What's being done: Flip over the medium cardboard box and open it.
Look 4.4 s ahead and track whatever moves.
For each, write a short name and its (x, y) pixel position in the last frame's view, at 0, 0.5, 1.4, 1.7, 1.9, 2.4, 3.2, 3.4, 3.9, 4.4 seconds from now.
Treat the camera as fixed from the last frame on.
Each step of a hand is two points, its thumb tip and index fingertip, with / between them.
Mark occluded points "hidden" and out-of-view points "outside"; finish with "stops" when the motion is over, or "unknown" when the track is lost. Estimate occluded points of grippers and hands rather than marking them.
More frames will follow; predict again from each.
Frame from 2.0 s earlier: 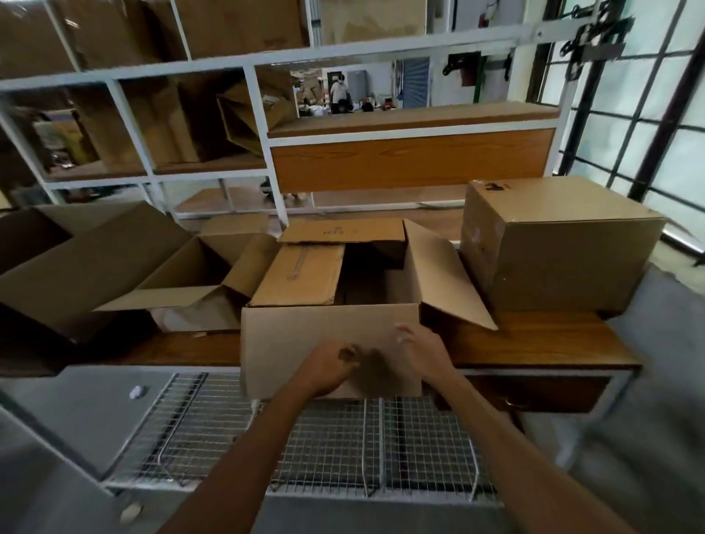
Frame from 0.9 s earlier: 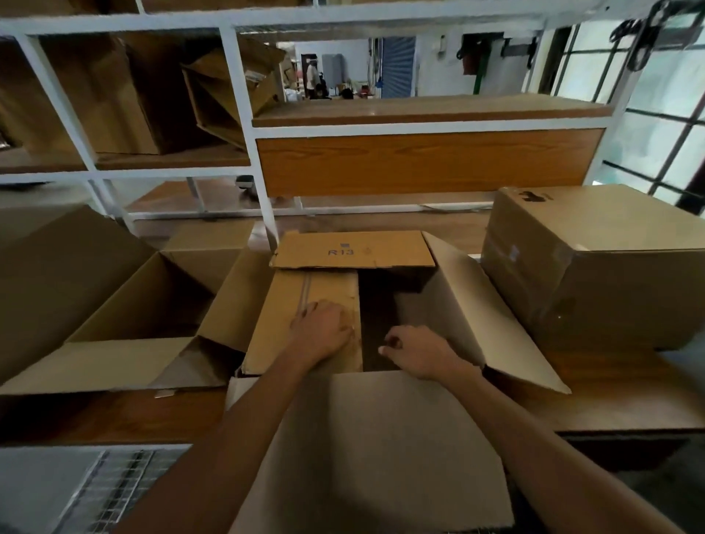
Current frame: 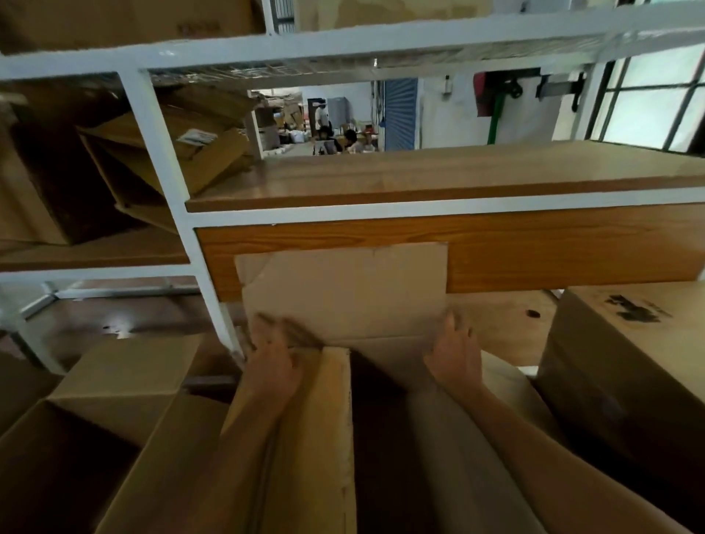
large shallow cardboard box: (363, 446) (367, 496) outside (383, 508) (386, 487) outside outside outside outside outside
left hand: (299, 350)/(281, 322) (304, 384)/(270, 338) (288, 414)/(269, 395) (300, 371)/(280, 363) (304, 359)/(285, 352) (286, 391)/(258, 361) unknown
right hand: (427, 349)/(447, 317) (440, 372)/(446, 325) (453, 424)/(456, 392) (451, 373)/(452, 357) (449, 355)/(450, 341) (376, 424)/(384, 394) outside outside outside outside

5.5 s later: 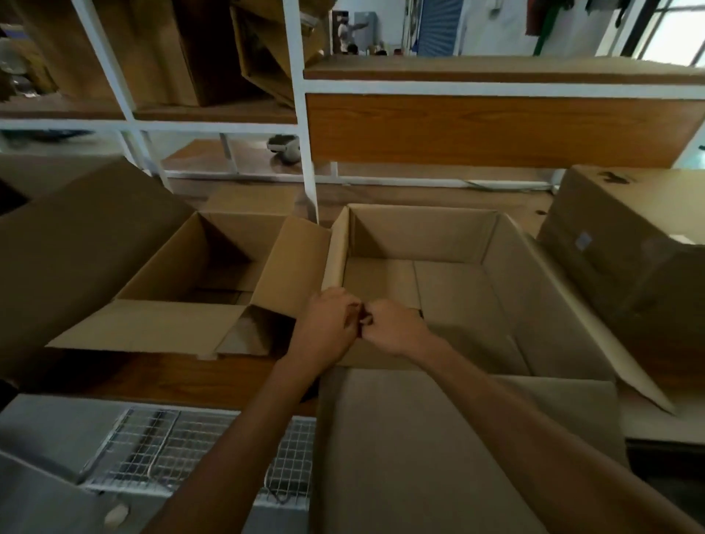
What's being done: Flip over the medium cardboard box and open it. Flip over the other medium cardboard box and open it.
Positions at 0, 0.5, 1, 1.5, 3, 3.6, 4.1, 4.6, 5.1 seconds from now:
large shallow cardboard box: (446, 325) (438, 321) (491, 344) (569, 286) stops
medium cardboard box with black logo: (633, 253) (633, 253) (633, 253) (633, 253) (691, 267) outside outside outside outside
left hand: (353, 307)/(357, 321) (352, 318)/(352, 348) (552, 383)/(527, 373) outside (686, 208)/(626, 192) (636, 274)/(612, 278) outside outside/(686, 161) outside
right hand: (355, 326)/(363, 333) (529, 349)/(532, 353) (589, 397)/(582, 375) outside outside outside outside outside outside

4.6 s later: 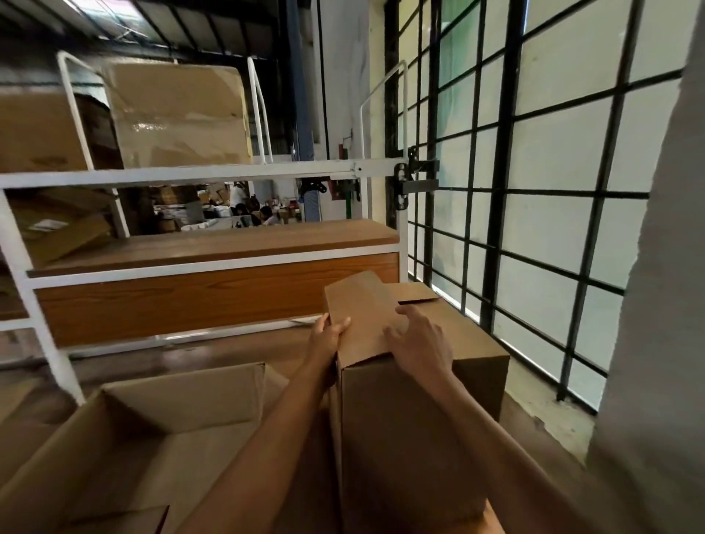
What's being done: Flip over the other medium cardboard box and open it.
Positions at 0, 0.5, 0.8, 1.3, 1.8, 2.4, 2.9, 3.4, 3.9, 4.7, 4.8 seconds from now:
medium cardboard box with black logo: (413, 396) (432, 390) (429, 396) (432, 402) (435, 404) (424, 407) (417, 392) (378, 345) (383, 368) (393, 378) (388, 374)
left hand: (352, 317)/(337, 315) (351, 280)/(355, 275) (349, 341)/(344, 357) (351, 309)/(366, 316) (420, 370)/(415, 339) (441, 370)/(410, 373) (395, 341)/(383, 334) (336, 300)/(321, 267) (326, 312)/(318, 280) (343, 311)/(336, 316) (339, 308)/(333, 313)
right hand: (387, 323)/(397, 303) (345, 378)/(333, 337) (354, 398)/(340, 358) (462, 321)/(480, 306) (512, 278)/(503, 295) (474, 351)/(470, 352) (421, 326)/(418, 322) (388, 289)/(394, 273) (394, 301)/(400, 279) (407, 303)/(410, 296) (402, 300)/(406, 299)

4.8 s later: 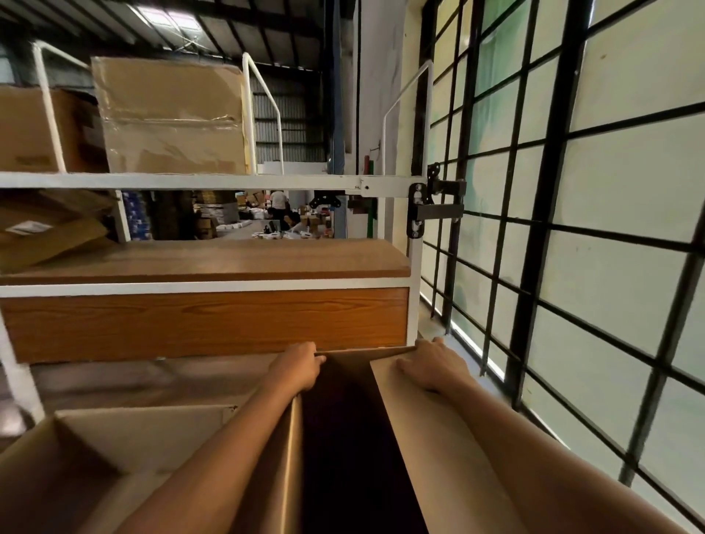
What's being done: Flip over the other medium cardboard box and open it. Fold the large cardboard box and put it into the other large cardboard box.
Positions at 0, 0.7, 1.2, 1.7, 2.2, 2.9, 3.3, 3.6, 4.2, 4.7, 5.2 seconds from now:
medium cardboard box with black logo: (374, 451) (354, 432) (367, 475) (391, 497) (377, 522) outside outside outside outside outside hidden
left hand: (324, 355)/(316, 362) (310, 338)/(306, 337) (417, 361)/(416, 342) (487, 403)/(484, 394) (479, 407)/(473, 419) (363, 501)/outside (328, 479)/(323, 532) outside/(277, 517) unknown
right hand: (401, 357)/(409, 353) (338, 363)/(370, 324) (416, 323)/(428, 318) (531, 402)/(530, 398) (501, 424)/(490, 432) (496, 490)/(507, 530) (513, 502)/(505, 505) outside unknown

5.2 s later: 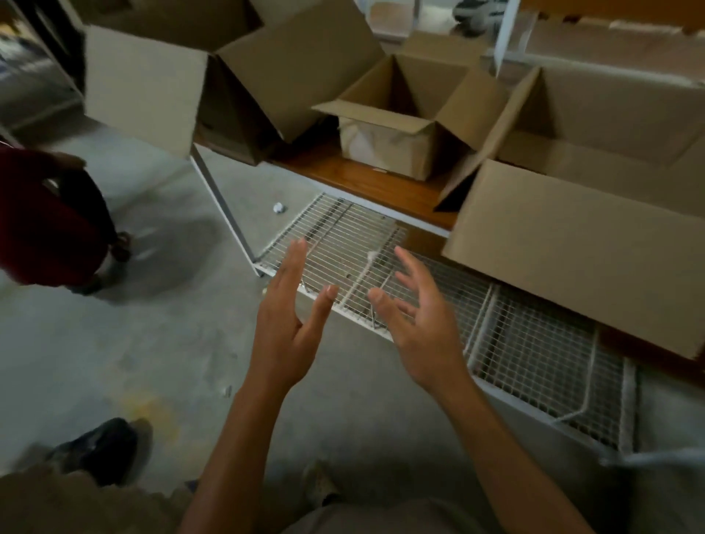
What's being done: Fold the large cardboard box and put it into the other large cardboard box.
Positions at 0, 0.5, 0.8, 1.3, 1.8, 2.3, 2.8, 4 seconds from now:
left hand: (331, 282)/(301, 237) (133, 216)/(97, 180) (120, 178)/(91, 147) (166, 100)/(151, 80) (161, 41)/(166, 38) (147, 28)/(154, 45) (150, 29)/(165, 48) (370, 96)/(396, 100)
right hand: (371, 289)/(397, 242) (184, 220)/(216, 181) (168, 177)/(178, 143) (192, 82)/(206, 64) (181, 26)/(180, 28) (143, 32)/(164, 51) (154, 46)/(174, 44) (363, 147)/(406, 129)

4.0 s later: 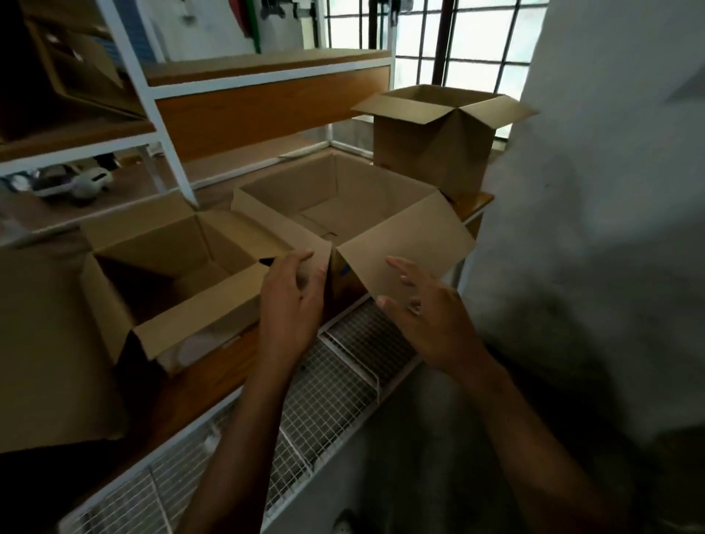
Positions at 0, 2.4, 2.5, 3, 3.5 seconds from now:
large shallow cardboard box: (342, 215) (496, 221) (501, 213) (529, 183) (410, 173)
left hand: (319, 263)/(315, 254) (480, 298)/(494, 299) (493, 299)/(503, 301) (548, 304)/(557, 301) (354, 358)/(355, 352)
right hand: (379, 293)/(388, 254) (537, 225)/(541, 228) (543, 220)/(543, 225) (543, 195)/(548, 203) (453, 169)/(447, 180)

